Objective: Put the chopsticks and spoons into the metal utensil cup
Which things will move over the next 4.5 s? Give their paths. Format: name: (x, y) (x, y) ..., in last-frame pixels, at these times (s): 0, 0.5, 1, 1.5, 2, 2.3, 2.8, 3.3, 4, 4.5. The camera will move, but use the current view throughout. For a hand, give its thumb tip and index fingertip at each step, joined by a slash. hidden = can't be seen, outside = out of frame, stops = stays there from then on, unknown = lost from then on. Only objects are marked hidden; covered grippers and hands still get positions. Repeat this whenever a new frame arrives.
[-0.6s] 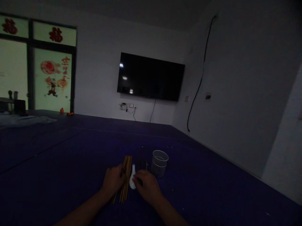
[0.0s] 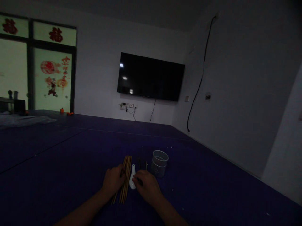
pair of wooden chopsticks: (120, 180) (120, 179) (120, 179) (120, 179) (119, 179) (117, 179) (117, 179) (117, 178) (119, 175) (132, 179)
left hand: (122, 174)/(124, 172) (123, 174)/(125, 173) (123, 174)/(125, 174) (123, 173)/(123, 172) (122, 173)/(122, 169) (120, 172)/(123, 169) (121, 173)/(121, 173) (119, 173)/(121, 172) (120, 167)/(123, 168) (137, 172)/(135, 176)
right hand: (134, 179)/(132, 182) (134, 180)/(133, 183) (134, 182)/(132, 182) (134, 182)/(132, 181) (134, 181)/(132, 180) (134, 181)/(132, 181) (134, 181)/(131, 181) (133, 181)/(131, 181) (133, 181)/(130, 181) (137, 168)/(135, 179)

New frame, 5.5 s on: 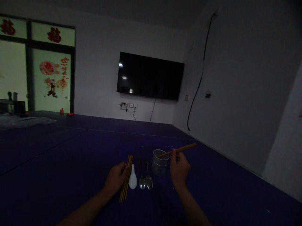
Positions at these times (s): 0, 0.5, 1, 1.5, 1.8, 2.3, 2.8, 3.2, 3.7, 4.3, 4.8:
pair of wooden chopsticks: (177, 151) (172, 153) stops
left hand: (127, 167)/(128, 172) (127, 168)/(129, 172) (126, 171)/(128, 172) (125, 173)/(128, 172) (127, 172)/(128, 172) (128, 172)/(129, 173) (128, 173)/(129, 173) (127, 174)/(129, 174) (127, 175)/(129, 174) (123, 175)/(125, 172) (121, 173)/(122, 170)
right hand: (173, 150)/(171, 155) (169, 151)/(168, 160) (177, 152)/(185, 150) (135, 177)/(132, 175) (135, 177)/(134, 176) (134, 183)/(132, 179) stops

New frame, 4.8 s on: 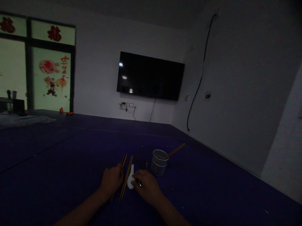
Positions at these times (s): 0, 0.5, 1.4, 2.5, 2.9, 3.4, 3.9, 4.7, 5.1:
pair of wooden chopsticks: (119, 178) (118, 177) (118, 177) (117, 176) (130, 171) (142, 172) (189, 154) (170, 153) (169, 152)
left hand: (121, 172)/(121, 170) (121, 171)/(122, 169) (120, 172)/(123, 169) (119, 172)/(122, 171) (130, 173)/(133, 174) (136, 185)/(143, 180) (129, 169)/(130, 172) (129, 172)/(125, 179) (128, 173)/(126, 181)
right hand: (133, 183)/(130, 179) (133, 183)/(131, 179) (133, 182)/(131, 179) (133, 182)/(130, 177) (137, 170)/(134, 165) (144, 165)/(139, 173) (187, 152)/(181, 152) (166, 153)/(167, 159) (167, 155)/(169, 162)

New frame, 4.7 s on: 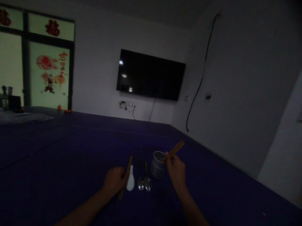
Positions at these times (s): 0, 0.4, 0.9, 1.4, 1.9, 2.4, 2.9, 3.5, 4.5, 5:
pair of wooden chopsticks: (125, 180) (125, 180) (124, 179) (123, 179) (121, 178) (121, 170) (146, 173) (185, 155) (167, 153) (167, 153)
left hand: (128, 172)/(123, 180) (127, 174)/(125, 182) (126, 175)/(122, 183) (126, 177)/(122, 181) (123, 177)/(121, 180) (122, 169)/(120, 173) (138, 181)/(138, 181) (132, 169)/(134, 172) (131, 173)/(131, 178) (136, 184)/(136, 173)
right hand: (166, 154)/(167, 160) (167, 156)/(168, 163) (158, 168)/(159, 178) (139, 173)/(142, 183) (137, 174)/(140, 185) (139, 172)/(138, 169) (144, 169)/(140, 169) (181, 154)/(177, 155) (177, 155)/(174, 157) (141, 171)/(143, 179)

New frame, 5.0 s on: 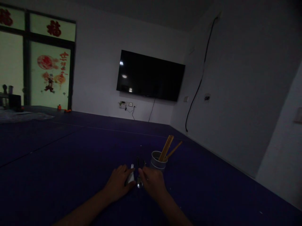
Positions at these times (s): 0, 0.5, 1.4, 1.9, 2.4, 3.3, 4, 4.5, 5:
white ceramic soup spoon: (131, 176) (131, 178) (131, 172) (136, 169) (142, 170) (163, 158) (162, 158) (160, 159) (159, 159)
left hand: (135, 182)/(135, 172) (134, 187)/(134, 179) (132, 178)/(133, 182) (133, 177)/(137, 179) (135, 182)/(137, 186) (133, 177)/(135, 179) (133, 179)/(136, 181) stops
right hand: (140, 169)/(141, 178) (135, 175)/(138, 184) (134, 176)/(137, 186) (141, 167)/(136, 169) (147, 166)/(141, 169) (166, 154)/(164, 158) (162, 156)/(160, 156) (160, 156)/(160, 154) (156, 160)/(154, 156)

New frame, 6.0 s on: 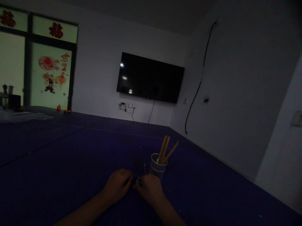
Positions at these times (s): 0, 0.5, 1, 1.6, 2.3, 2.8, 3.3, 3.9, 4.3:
small metal spoon: (138, 176) (138, 174) (134, 176) (128, 165) (133, 171) (143, 180) (168, 165) stops
left hand: (130, 178)/(131, 183) (130, 177)/(130, 183) (130, 177)/(130, 183) (131, 171)/(131, 174) (129, 173)/(131, 175) (130, 176)/(136, 168) (130, 177)/(135, 166) (130, 178)/(136, 172) (131, 178)/(136, 173)
right hand: (135, 185)/(139, 186) (135, 185)/(139, 184) (136, 182)/(138, 184) (131, 181)/(132, 183) (130, 180)/(131, 170) (139, 176)/(132, 180) (168, 160)/(162, 166) stops

